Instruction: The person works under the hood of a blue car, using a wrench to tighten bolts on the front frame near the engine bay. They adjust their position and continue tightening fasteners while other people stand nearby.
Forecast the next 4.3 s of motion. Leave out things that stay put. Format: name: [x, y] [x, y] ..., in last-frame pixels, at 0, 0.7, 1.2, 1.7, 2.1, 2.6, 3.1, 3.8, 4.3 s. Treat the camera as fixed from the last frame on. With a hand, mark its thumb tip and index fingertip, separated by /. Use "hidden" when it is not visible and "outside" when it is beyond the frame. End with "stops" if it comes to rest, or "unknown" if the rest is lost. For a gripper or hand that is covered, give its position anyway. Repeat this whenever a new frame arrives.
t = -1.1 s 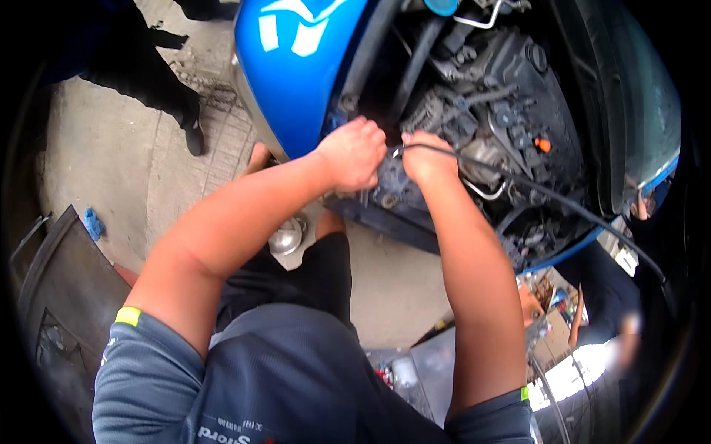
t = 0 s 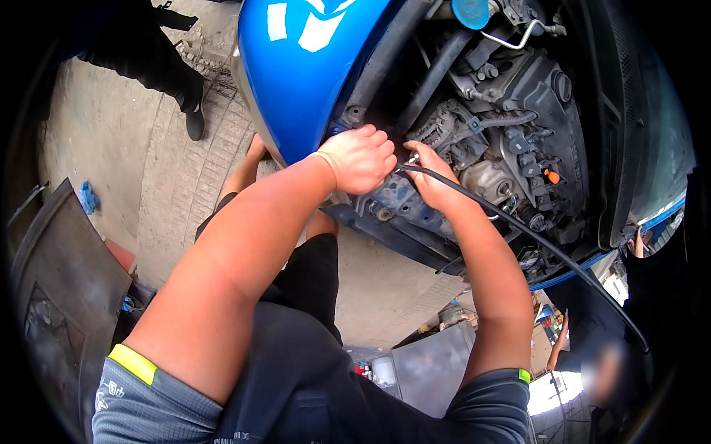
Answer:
silver socket wrench: [412, 159] [405, 170] [413, 158] [403, 166] [404, 159] [400, 160] [397, 161] [406, 158] [398, 165]
right hand: [407, 165]/[408, 142] [405, 155]/[419, 153] [405, 157]/[407, 147] [403, 154]/[419, 151] [402, 158]/[405, 153] [400, 153]/[411, 150] [412, 164]/[400, 145] [413, 157]/[414, 150] [415, 158]/[417, 157]

